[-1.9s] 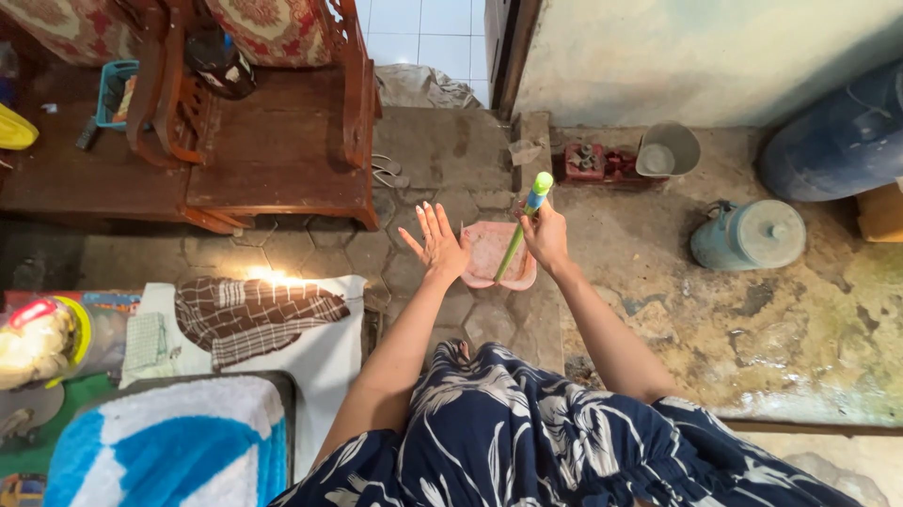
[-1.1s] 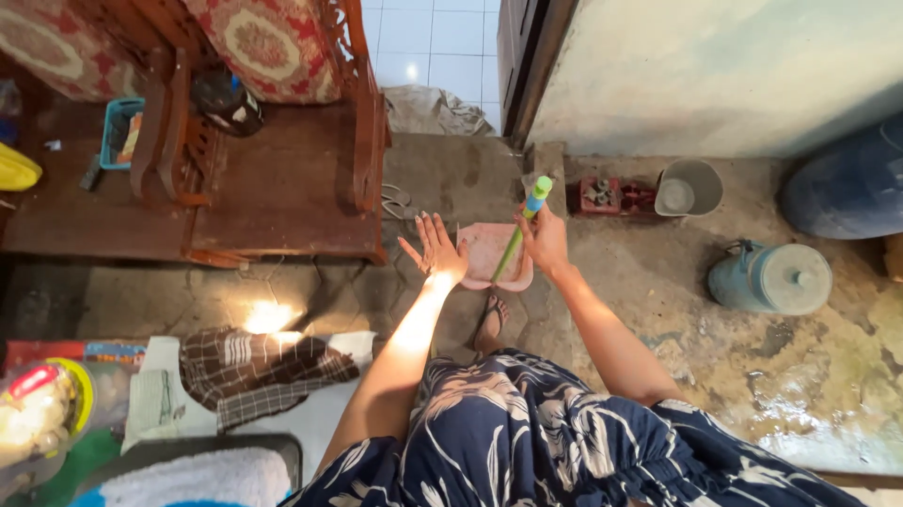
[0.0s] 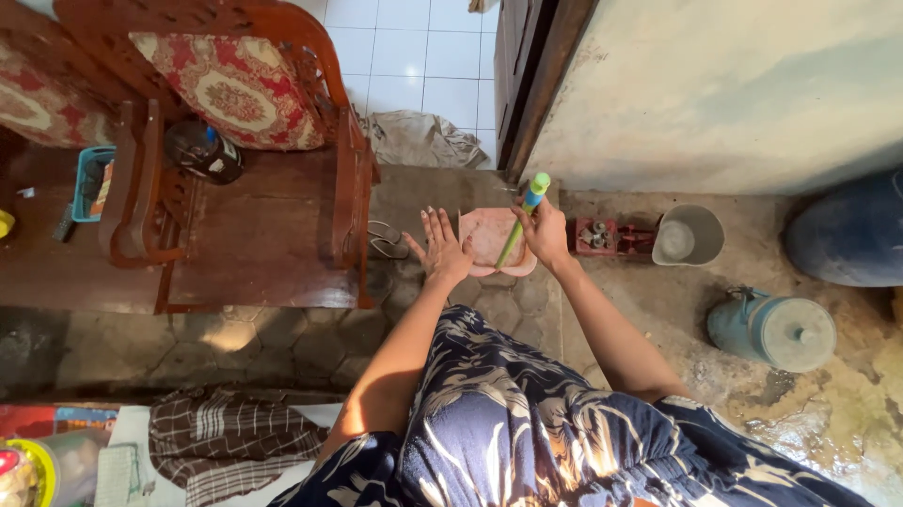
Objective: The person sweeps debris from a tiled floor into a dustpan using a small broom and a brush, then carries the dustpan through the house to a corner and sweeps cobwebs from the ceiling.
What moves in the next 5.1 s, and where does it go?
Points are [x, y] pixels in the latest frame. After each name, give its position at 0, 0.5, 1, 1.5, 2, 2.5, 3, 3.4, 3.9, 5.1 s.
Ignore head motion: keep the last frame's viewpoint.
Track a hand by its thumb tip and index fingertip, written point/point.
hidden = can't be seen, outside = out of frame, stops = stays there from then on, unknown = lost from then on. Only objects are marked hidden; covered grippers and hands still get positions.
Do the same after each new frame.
pink dustpan with long green handle: [497, 242] [481, 183] [448, 110] [423, 61] [436, 30] outside outside outside outside outside
left hand: [468, 240]/[437, 210] [455, 164]/[425, 137] [429, 108]/[402, 85] [413, 75]/[388, 52] [423, 36]/[397, 16] outside outside outside outside outside
right hand: [516, 209]/[523, 199] [499, 141]/[509, 133] [464, 70]/[474, 66] [438, 23]/[447, 18] outside outside outside outside outside outside

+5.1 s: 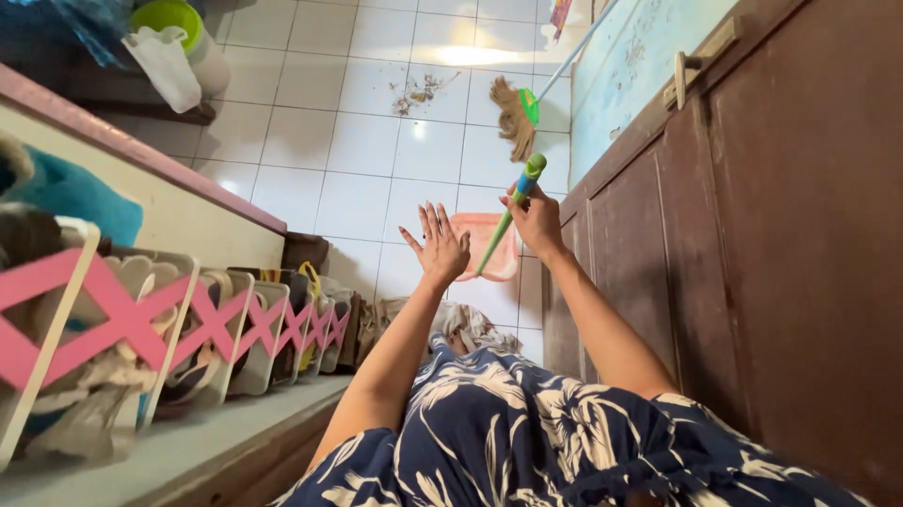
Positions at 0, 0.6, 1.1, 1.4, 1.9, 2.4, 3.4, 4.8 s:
pink dustpan with long green handle: [488, 246] [474, 211] [459, 171] [453, 132] [450, 78] [460, 74] [466, 1] outside
left hand: [466, 235]/[435, 207] [454, 208]/[424, 181] [442, 191]/[413, 167] [442, 147]/[409, 122] [453, 83]/[446, 76] [456, 63]/[450, 54] outside outside
right hand: [505, 199]/[513, 194] [479, 172]/[488, 165] [469, 137]/[477, 129] [447, 93]/[456, 87] [441, 40]/[449, 36] [457, 35]/[459, 11] outside [601, 14]/[614, 14]

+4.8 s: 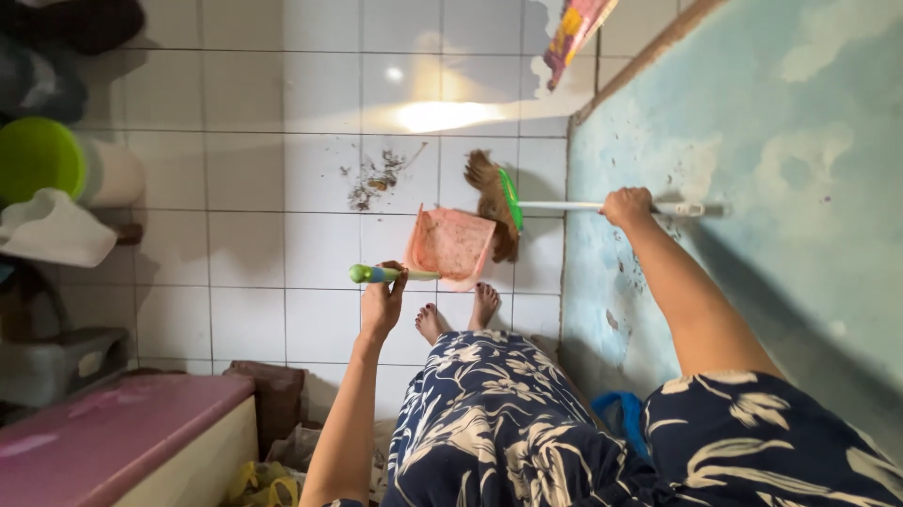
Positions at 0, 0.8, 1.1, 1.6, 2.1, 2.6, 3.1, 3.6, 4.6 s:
pink dustpan with long green handle: [450, 249] [352, 249] [310, 212] [270, 129] [248, 54] [226, 96] [244, 175] [269, 237] [308, 308]
broom with green head and pale blue handle: [509, 201] [441, 115] [408, 76] outside outside [333, 66] [285, 58] [326, 121] [330, 175]
left hand: [404, 273]/[398, 271] [299, 283]/[291, 279] [259, 238]/[251, 234] [236, 161]/[228, 156] [227, 115]/[223, 116] [222, 154]/[220, 157] [256, 237]/[248, 239] [280, 290]/[272, 293] [333, 350]/[323, 351]
right hand: [596, 213]/[613, 209] [533, 138]/[545, 134] [510, 134]/[524, 127] [447, 28]/[453, 31] [432, 34]/[430, 28] [400, 21]/[410, 10] [333, 44]/[335, 39] [402, 81]/[404, 68] [399, 116]/[383, 114]

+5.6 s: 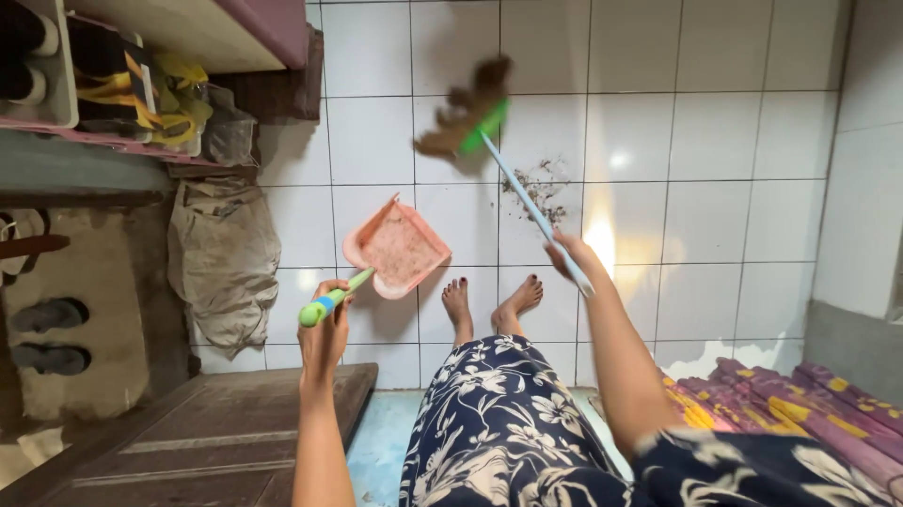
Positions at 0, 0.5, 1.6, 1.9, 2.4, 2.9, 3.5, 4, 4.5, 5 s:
pink dustpan with long green handle: [397, 249] [388, 250] [361, 268] [370, 255] [420, 239] [464, 227] [463, 224] [465, 222] [465, 218] [456, 212]
broom with green head and pale blue handle: [481, 125] [479, 134] [461, 207] [462, 231] [551, 204] [561, 125] [596, 143] [564, 136] [618, 137] [616, 140]
left hand: [346, 297]/[344, 288] [336, 306]/[333, 294] [304, 321]/[300, 310] [323, 309]/[319, 299] [393, 278]/[393, 266] [450, 248]/[451, 236] [446, 247]/[449, 238] [438, 248]/[443, 238] [427, 239]/[428, 231] [441, 263]/[412, 258]
right hand: [553, 229]/[550, 236] [547, 274]/[548, 284] [582, 331]/[584, 335] [550, 321]/[560, 327] [653, 350]/[665, 348] [632, 269]/[631, 243] [675, 330]/[681, 307] [646, 265]/[644, 257] [642, 315]/[654, 305] [585, 287]/[591, 290]

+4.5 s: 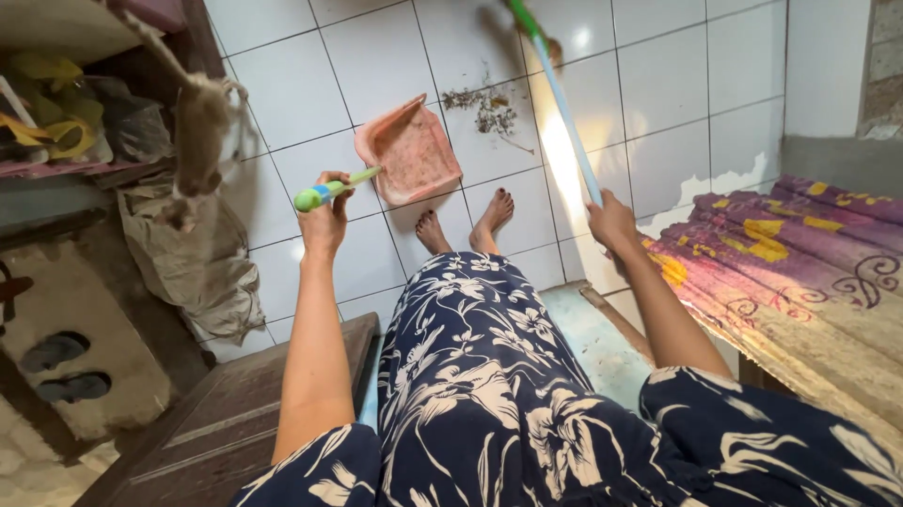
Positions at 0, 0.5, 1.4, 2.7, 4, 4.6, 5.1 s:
broom with green head and pale blue handle: [526, 20] [528, 24] [518, 105] [503, 120] [513, 90] [521, 64] outside
left hand: [346, 188]/[343, 180] [385, 207]/[357, 210] [487, 135]/[480, 135] [479, 109]/[474, 109] [467, 134]/[469, 128] [479, 124]/[485, 125] [478, 146]/[477, 132]
right hand: [591, 205]/[602, 192] [533, 192]/[541, 193] [501, 160]/[503, 163] [486, 142]/[487, 149] [495, 132]/[501, 138] [497, 146]/[512, 148] [506, 175]/[523, 174]

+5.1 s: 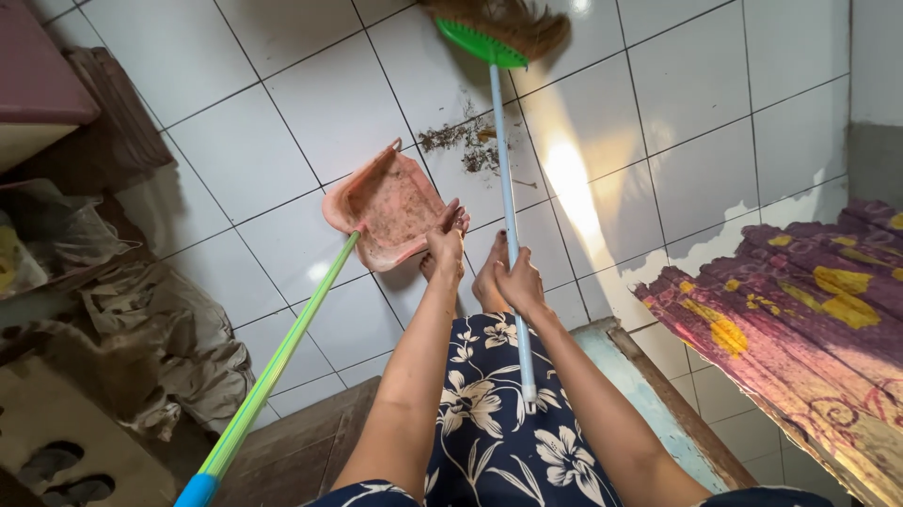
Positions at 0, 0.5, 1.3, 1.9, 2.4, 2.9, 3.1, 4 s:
pink dustpan with long green handle: [385, 208] [385, 208] [385, 208] [385, 208] [385, 208] [385, 208] [385, 208] [332, 345]
broom with green head and pale blue handle: [483, 41] [477, 63] [459, 120] [501, 137] [483, 167] [473, 133] [465, 157] [443, 183]
left hand: [461, 220]/[457, 201] [469, 229]/[473, 223] [450, 263]/[469, 267] [446, 278]/[456, 263] [424, 271]/[438, 274] [417, 290]/[423, 282] [372, 320]/[367, 315] [292, 381]/[288, 376]
right hand: [497, 263]/[519, 254] [522, 263]/[541, 234] [535, 281]/[546, 251] [579, 321]/[592, 305] [540, 314]/[554, 282] [554, 303]/[562, 265] [534, 286]/[543, 256] [526, 294]/[535, 279]

